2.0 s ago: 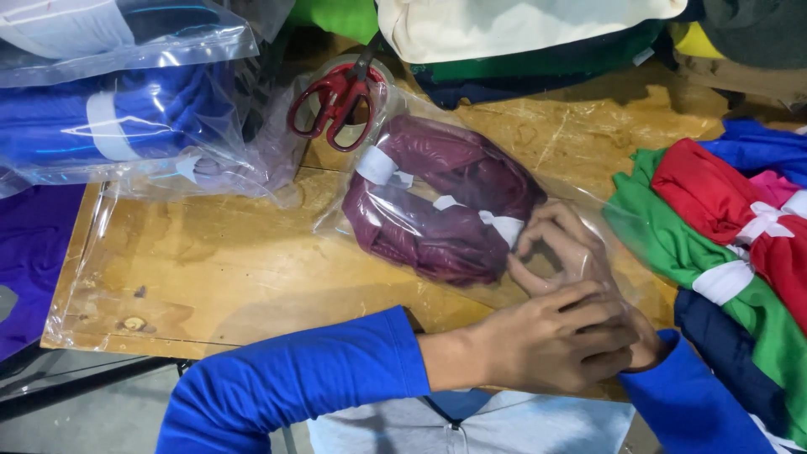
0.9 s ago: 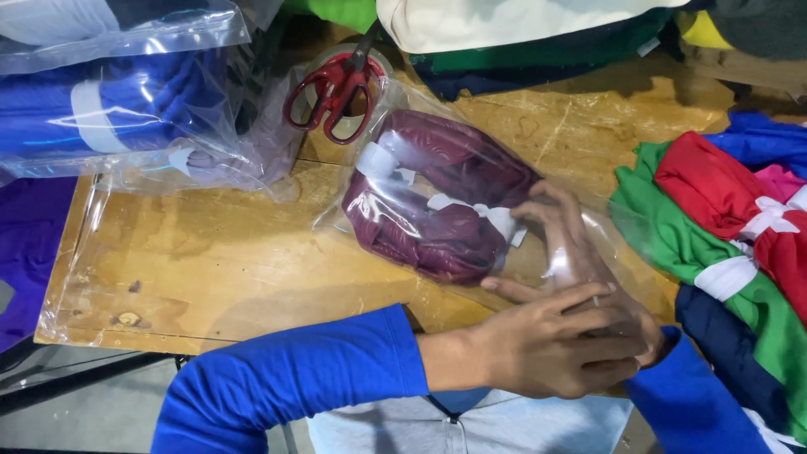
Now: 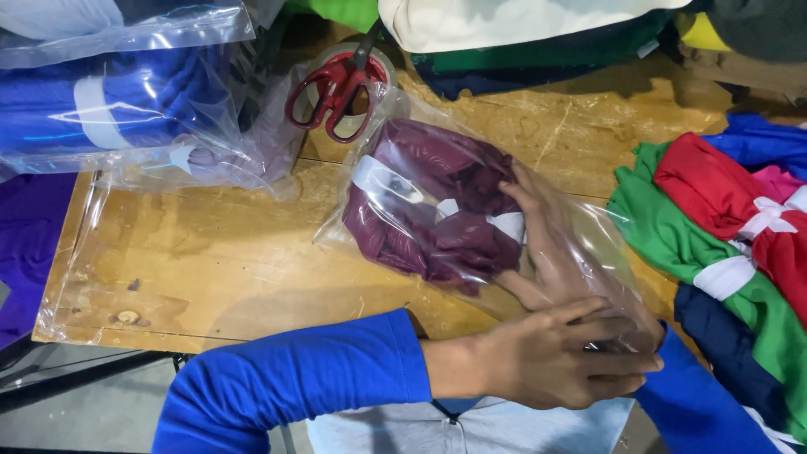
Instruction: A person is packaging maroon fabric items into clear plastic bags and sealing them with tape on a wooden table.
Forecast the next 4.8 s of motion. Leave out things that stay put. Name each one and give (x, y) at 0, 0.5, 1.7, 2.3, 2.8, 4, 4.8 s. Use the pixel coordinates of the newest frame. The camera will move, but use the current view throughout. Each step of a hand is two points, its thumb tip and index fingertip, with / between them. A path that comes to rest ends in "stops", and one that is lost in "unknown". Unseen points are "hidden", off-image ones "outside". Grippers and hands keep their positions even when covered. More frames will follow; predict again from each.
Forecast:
clear plastic bag of maroon fabric rolls: (446, 209) (441, 211) (438, 243) (450, 243) (472, 200) (533, 212) (519, 222)
left hand: (615, 376)/(635, 380) (621, 386)/(631, 386) (525, 198)/(504, 163) (512, 201)/(495, 182) (504, 121)/(482, 103) (507, 154)/(518, 112) (495, 150)/(493, 133)
right hand: (493, 270)/(502, 184) (505, 275)/(480, 186) (516, 286)/(520, 196) (548, 252)/(537, 208) (733, 175)/(705, 147) (665, 158)/(581, 134) (597, 146)/(589, 142)

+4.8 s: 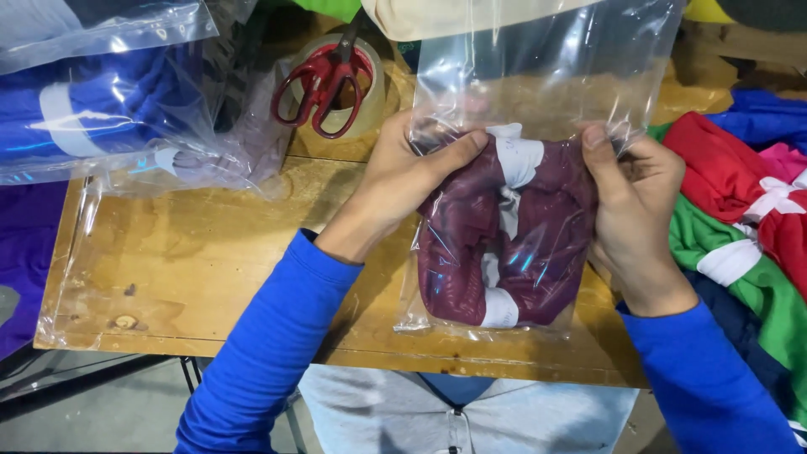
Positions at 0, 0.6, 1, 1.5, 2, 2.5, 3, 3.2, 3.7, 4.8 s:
clear plastic bag of maroon fabric rolls: (511, 212) (511, 205) (511, 205) (498, 191) (505, 201) (512, 200) (511, 200) (509, 199) (516, 204) (515, 219)
left hand: (482, 139)/(481, 120) (444, 103)/(476, 110) (444, 103)/(482, 112) (421, 93)/(454, 78) (454, 109)/(472, 81) (457, 110)/(479, 101) (458, 116)/(466, 92) (458, 115)/(463, 94) (444, 120)/(450, 104) (427, 147)/(442, 145)
right hand: (589, 130)/(582, 126) (595, 126)/(593, 125) (615, 119)/(603, 95) (589, 141)/(591, 128) (586, 137)/(573, 121) (596, 137)/(598, 120) (596, 141)/(616, 126) (602, 138)/(616, 117) (610, 127)/(626, 123) (594, 148)/(606, 140)

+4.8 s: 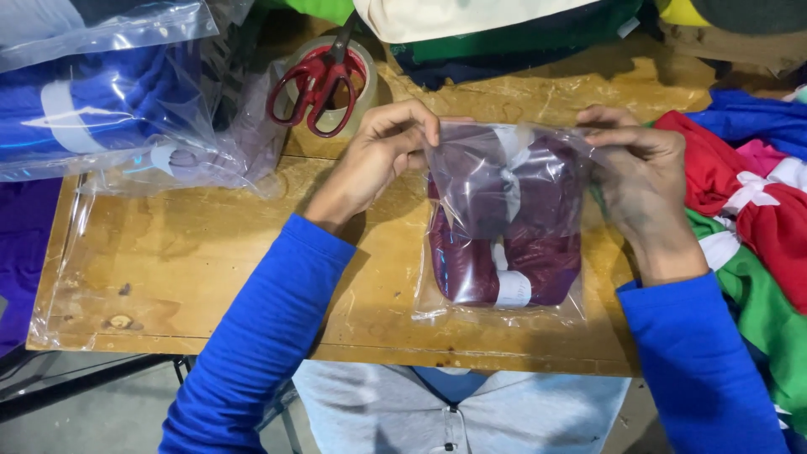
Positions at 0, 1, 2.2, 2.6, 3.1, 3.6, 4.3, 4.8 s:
clear plastic bag of maroon fabric rolls: (506, 214) (510, 209) (503, 158) (535, 136) (526, 139) (519, 106) (507, 171) (499, 166)
left hand: (419, 146)/(434, 143) (463, 181)/(459, 111) (453, 166)/(460, 59) (478, 181)/(479, 75) (468, 198)/(482, 122) (451, 122)/(451, 87) (461, 167)/(469, 124) (410, 137)/(456, 93)
right hand: (580, 145)/(591, 137) (596, 132)/(600, 158) (567, 173)/(562, 130) (576, 160)/(603, 140) (565, 169)/(565, 139) (568, 147)/(570, 130) (557, 162)/(572, 127) (625, 133)/(595, 114)

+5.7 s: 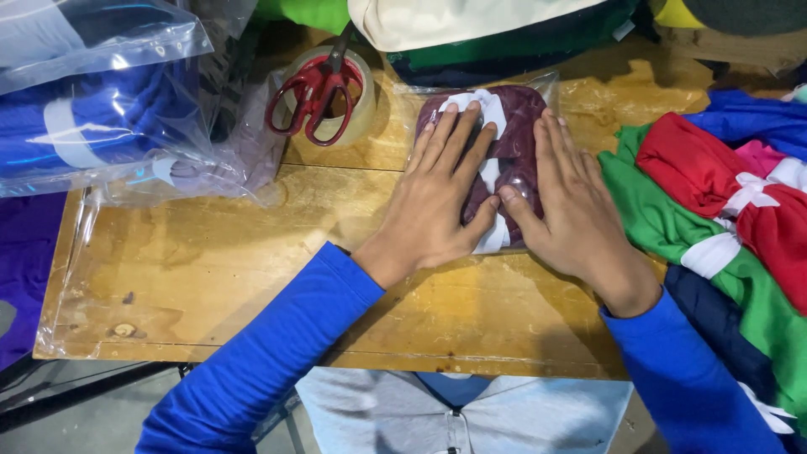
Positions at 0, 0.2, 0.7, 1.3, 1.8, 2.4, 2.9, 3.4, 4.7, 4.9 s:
clear plastic bag of maroon fabric rolls: (492, 169) (490, 170) (506, 162) (493, 165) (492, 165) (500, 164) (493, 166) stops
left hand: (496, 198)/(494, 126) (493, 199)/(494, 126) (495, 176)/(500, 100) (485, 174)/(478, 106) (486, 176)/(477, 104) (490, 183)/(488, 104) (491, 181)/(492, 110) (489, 183)/(480, 109) (456, 161)/(461, 87) (454, 168)/(464, 100)
right hand: (507, 190)/(537, 118) (507, 190)/(538, 120) (507, 168)/(534, 91) (495, 169)/(530, 100) (497, 170)/(533, 99) (508, 172)/(535, 97) (500, 172)/(516, 104) (496, 175)/(513, 104) (550, 139)/(562, 83) (533, 156)/(530, 99)

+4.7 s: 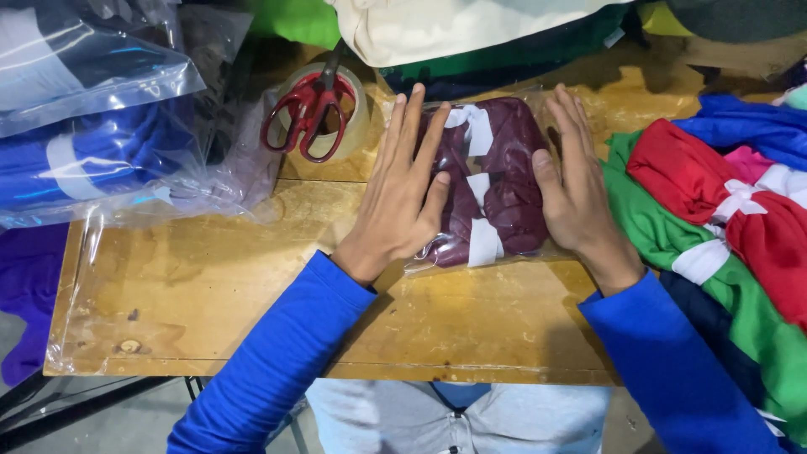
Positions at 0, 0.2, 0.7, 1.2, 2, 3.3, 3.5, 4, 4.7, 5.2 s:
clear plastic bag of maroon fabric rolls: (485, 182) (483, 182) (478, 177) (477, 166) (503, 161) (529, 134) (529, 139) (538, 134) stops
red-handled scissors: (314, 102) (314, 102) (314, 102) (314, 102) (314, 102) (322, 97) (317, 103) (349, 110) (371, 119) (460, 178)
roll of clear packing tape: (323, 111) (323, 111) (323, 111) (323, 111) (323, 111) (323, 111) (323, 111) (327, 97) (330, 107) (484, 177)
left hand: (446, 175)/(449, 104) (444, 182)/(452, 116) (455, 274)/(488, 182) (433, 257)/(489, 172) (375, 181)/(428, 114) (374, 167)/(355, 96) (371, 163)/(328, 77) (364, 160)/(328, 98) (383, 148)/(353, 95) (462, 211)/(472, 147)
right hand: (537, 153)/(548, 97) (522, 168)/(517, 112) (523, 272)/(508, 157) (522, 245)/(510, 143) (532, 201)/(544, 180) (468, 203)/(490, 129) (467, 210)/(476, 143) (471, 207)/(474, 175) (466, 218)/(468, 174) (517, 180)/(519, 150)

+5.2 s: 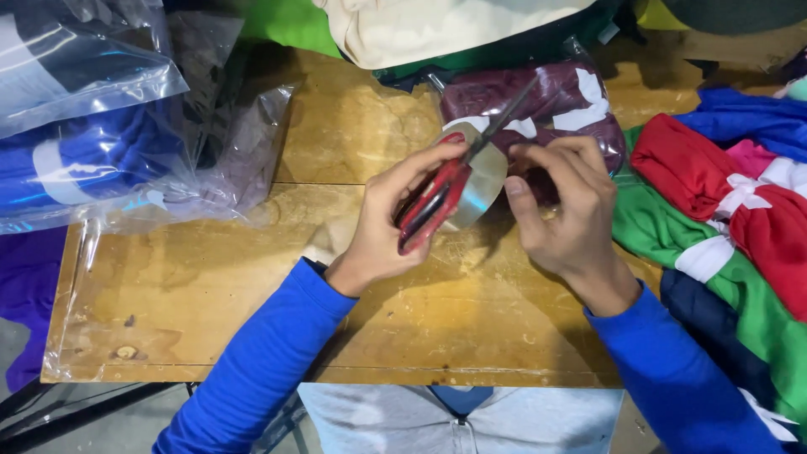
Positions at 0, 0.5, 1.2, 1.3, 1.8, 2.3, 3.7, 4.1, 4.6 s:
red-handled scissors: (451, 179) (396, 131) (414, 133) (412, 137) (409, 130) (399, 123) (402, 145) (424, 206) (419, 155)
roll of clear packing tape: (473, 177) (471, 163) (475, 175) (474, 176) (459, 185) (451, 183) (462, 192) (461, 166) (441, 150)
left hand: (455, 213)/(462, 147) (414, 165)/(432, 148) (423, 157)/(422, 100) (422, 159)/(419, 100) (415, 158)/(412, 106) (409, 150)/(404, 101) (456, 208)/(398, 105) (448, 221)/(432, 160) (432, 192)/(410, 120)
right hand: (511, 180)/(512, 150) (499, 189)/(523, 124) (496, 200)/(530, 138) (500, 188)/(524, 142) (522, 179)/(509, 171) (526, 190)/(522, 210) (502, 196)/(509, 170) (499, 199)/(514, 166) (530, 164)/(538, 161)

